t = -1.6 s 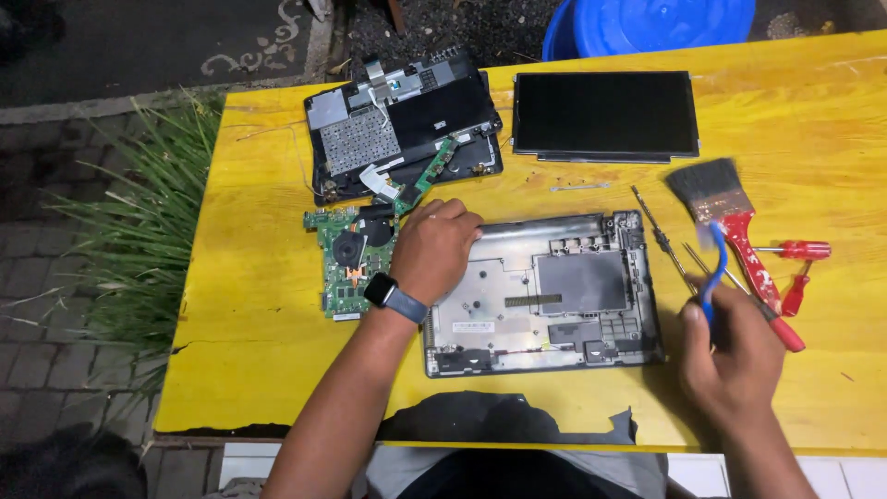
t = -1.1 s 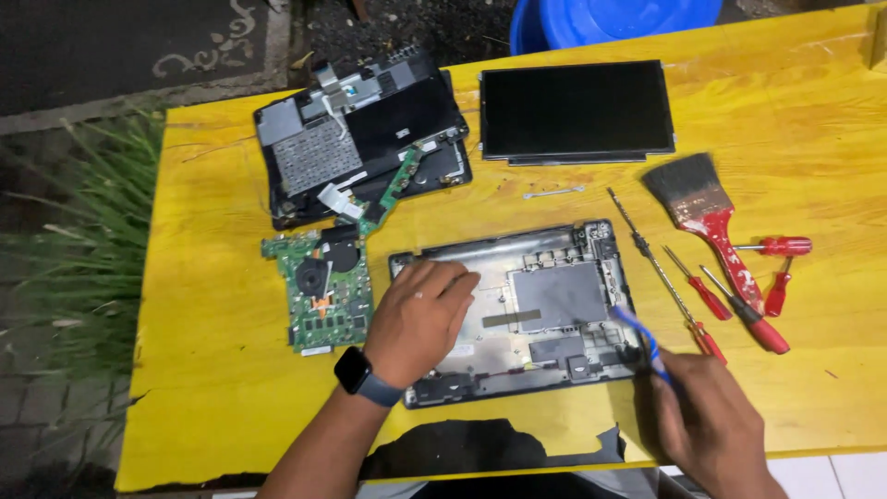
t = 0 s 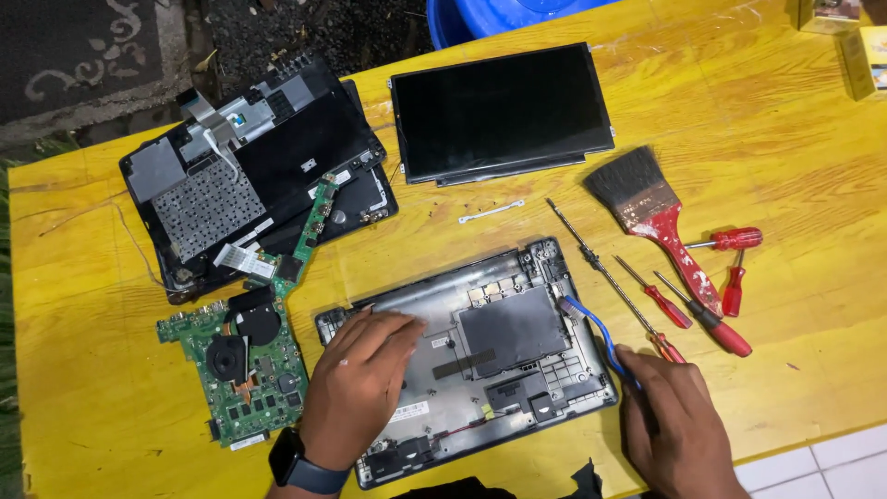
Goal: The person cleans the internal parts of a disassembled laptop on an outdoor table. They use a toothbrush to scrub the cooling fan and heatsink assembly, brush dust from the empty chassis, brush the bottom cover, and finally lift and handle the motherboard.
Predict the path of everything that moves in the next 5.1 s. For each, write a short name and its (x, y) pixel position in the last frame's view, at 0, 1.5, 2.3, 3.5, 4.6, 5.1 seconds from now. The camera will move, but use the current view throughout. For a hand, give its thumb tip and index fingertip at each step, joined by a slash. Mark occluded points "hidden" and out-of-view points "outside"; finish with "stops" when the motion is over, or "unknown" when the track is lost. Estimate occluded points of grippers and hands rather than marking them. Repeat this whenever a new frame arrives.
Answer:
blue toothbrush: (608, 344) (606, 340) (603, 337) (608, 354) (592, 363) (600, 396)
left hand: (412, 353)/(421, 323) (414, 350)/(412, 321) (410, 346)/(409, 323) stops
right hand: (629, 386)/(624, 351) (628, 386)/(625, 350) (625, 387)/(624, 352) (628, 394)/(622, 362) (621, 399)/(615, 381) (649, 451)/(626, 424)

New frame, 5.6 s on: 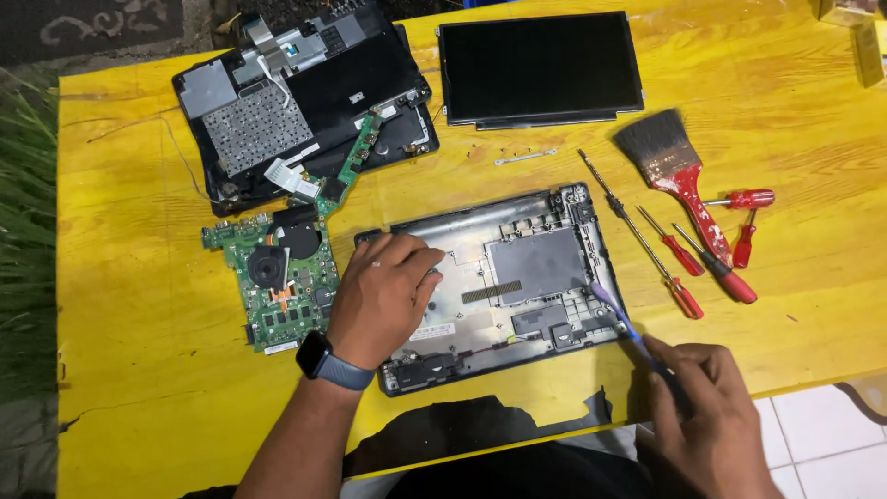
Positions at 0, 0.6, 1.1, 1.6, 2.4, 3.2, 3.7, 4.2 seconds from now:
blue toothbrush: (632, 333) (595, 333) (612, 311) (575, 227) (504, 202) (452, 203) (493, 193) (575, 197)
left hand: (435, 278)/(439, 256) (434, 280)/(439, 254) (424, 277)/(430, 249) (407, 263)/(421, 261) (392, 238)/(400, 226) (386, 242)/(380, 202) stops
right hand: (656, 381)/(653, 340) (642, 380)/(616, 336) (673, 352)/(637, 316) (627, 263)/(595, 224) (549, 201)/(525, 191) (496, 192)/(467, 193) (543, 206)/(487, 184) (653, 223)/(584, 191)

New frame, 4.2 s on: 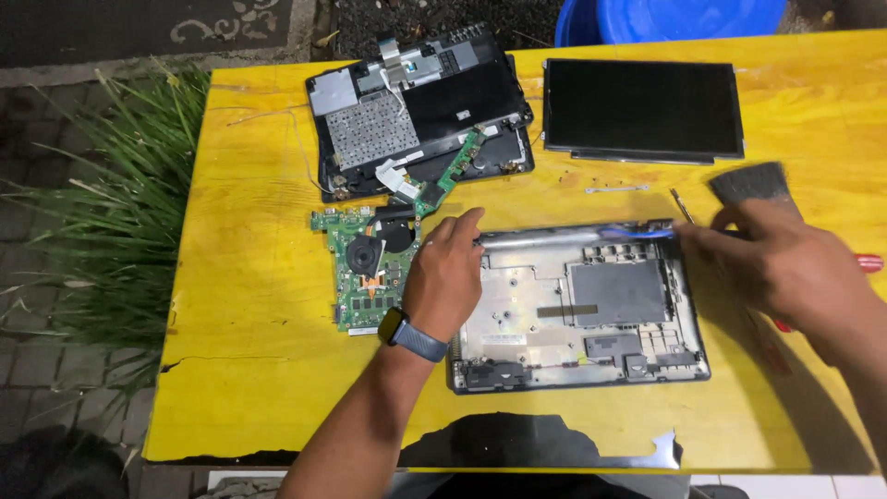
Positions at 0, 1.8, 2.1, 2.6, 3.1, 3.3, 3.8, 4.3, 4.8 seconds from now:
blue toothbrush: (658, 234) (746, 359) stops
small black cooling fan: (363, 255) (363, 255) (363, 255) (363, 255) (363, 255) (363, 255) (366, 254) (335, 256) (304, 286)
left hand: (474, 252)/(479, 208) outside outside/(683, 491) (716, 468)/(729, 447) (681, 437)/(678, 423) (559, 402)/(561, 393) (390, 273)/(340, 239) (350, 263)/(321, 252) (316, 284)/(298, 258)

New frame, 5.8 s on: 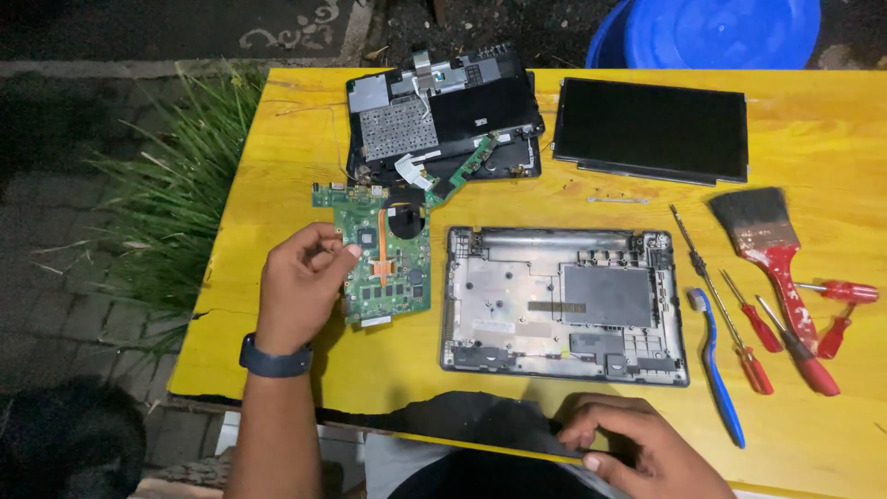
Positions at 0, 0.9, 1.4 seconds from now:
green motherboard with copper heatsink: (384, 256) (558, 334) (566, 344)
left hand: (355, 250)/(344, 246) (519, 332)/(507, 322) (524, 327)/(516, 328)
right hand: (582, 451)/(564, 446) (621, 355)/(617, 356) (625, 362)/(616, 357)

